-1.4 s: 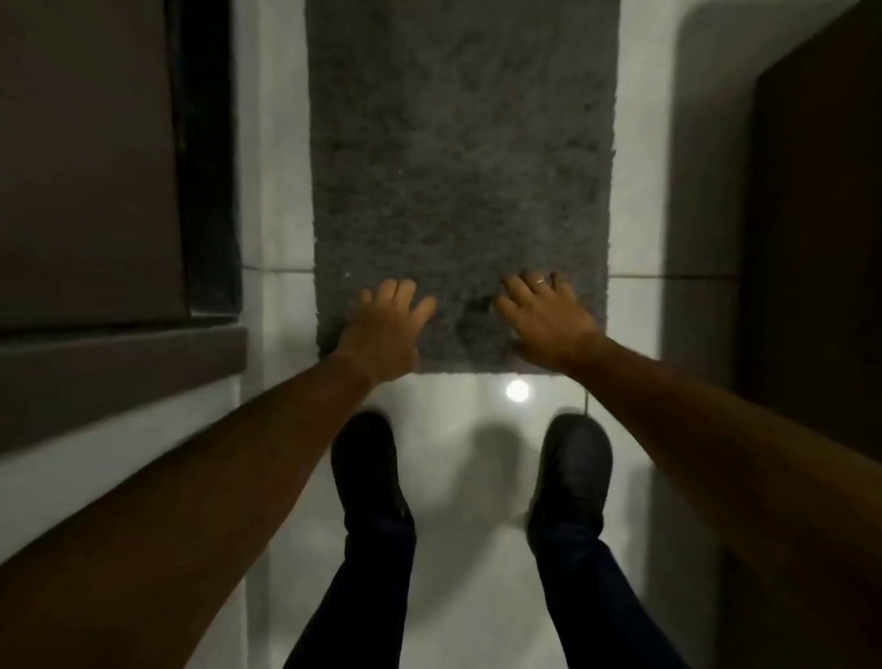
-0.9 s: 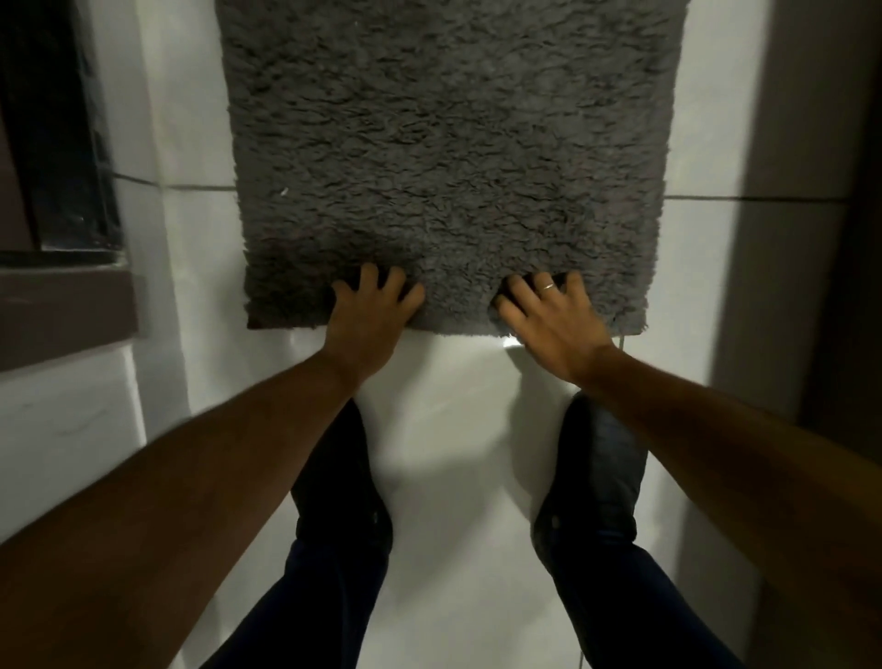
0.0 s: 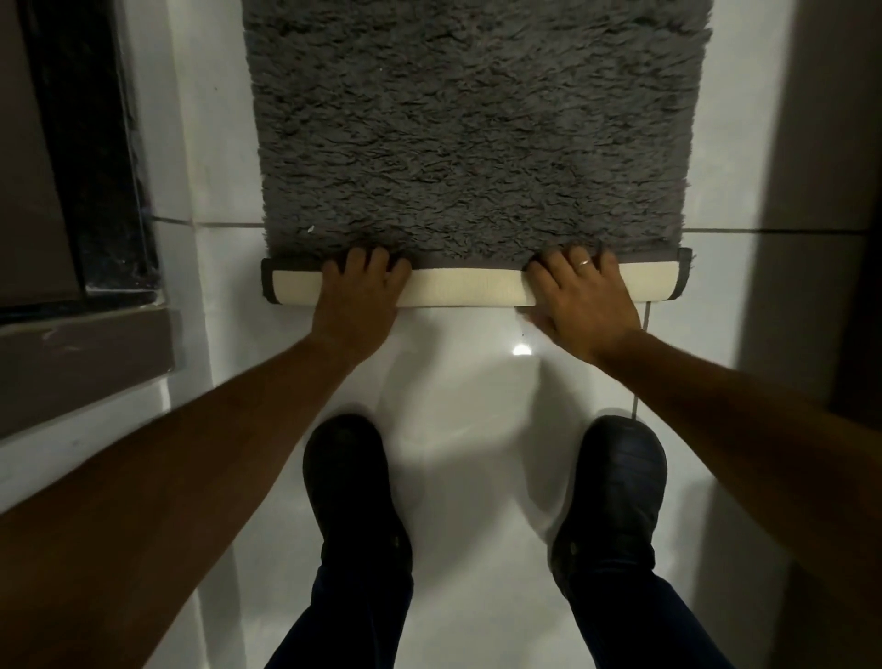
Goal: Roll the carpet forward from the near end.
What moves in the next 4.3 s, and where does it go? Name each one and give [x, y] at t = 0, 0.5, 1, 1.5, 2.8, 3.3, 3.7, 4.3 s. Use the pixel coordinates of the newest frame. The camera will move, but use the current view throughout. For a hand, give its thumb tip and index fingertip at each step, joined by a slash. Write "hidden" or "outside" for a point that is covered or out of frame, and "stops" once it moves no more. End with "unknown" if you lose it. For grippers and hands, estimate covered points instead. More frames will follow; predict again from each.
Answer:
gray shaggy carpet with cream backing: [475, 138] [467, 152] [469, 154] [464, 171] [473, 168] [472, 156] [475, 268] [478, 257]
left hand: [389, 317]/[385, 269] [392, 342]/[393, 310] [421, 334]/[399, 259] [394, 373]/[392, 343] [411, 339]/[401, 286] [414, 296]/[399, 228] [432, 394]/[425, 324] [424, 349]/[418, 271]
right hand: [534, 310]/[545, 269] [537, 334]/[537, 315] [540, 314]/[558, 266] [534, 358]/[543, 326] [512, 324]/[536, 297] [522, 305]/[554, 212] [528, 381]/[556, 316] [520, 339]/[547, 250]

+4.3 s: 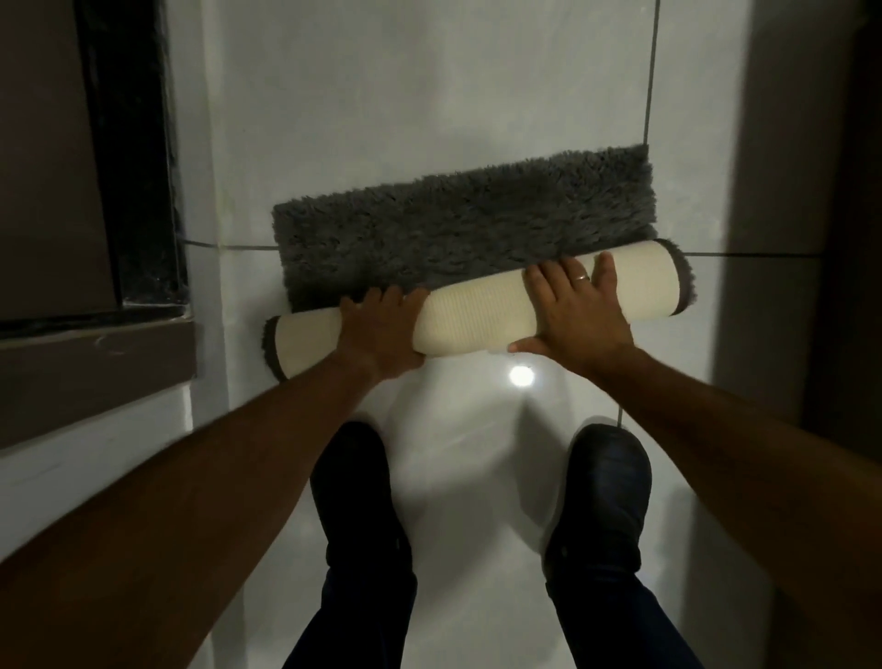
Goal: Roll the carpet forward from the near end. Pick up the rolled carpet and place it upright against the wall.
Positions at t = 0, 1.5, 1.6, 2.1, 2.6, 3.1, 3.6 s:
gray shaggy carpet with cream backing: [473, 276] [433, 305] [456, 242] hidden hidden hidden hidden
left hand: [424, 359]/[419, 288] [417, 320]/[438, 245] [440, 273]/[475, 133] unknown
right hand: [511, 350]/[535, 270] [447, 341]/[440, 262] [465, 301]/[466, 218] unknown

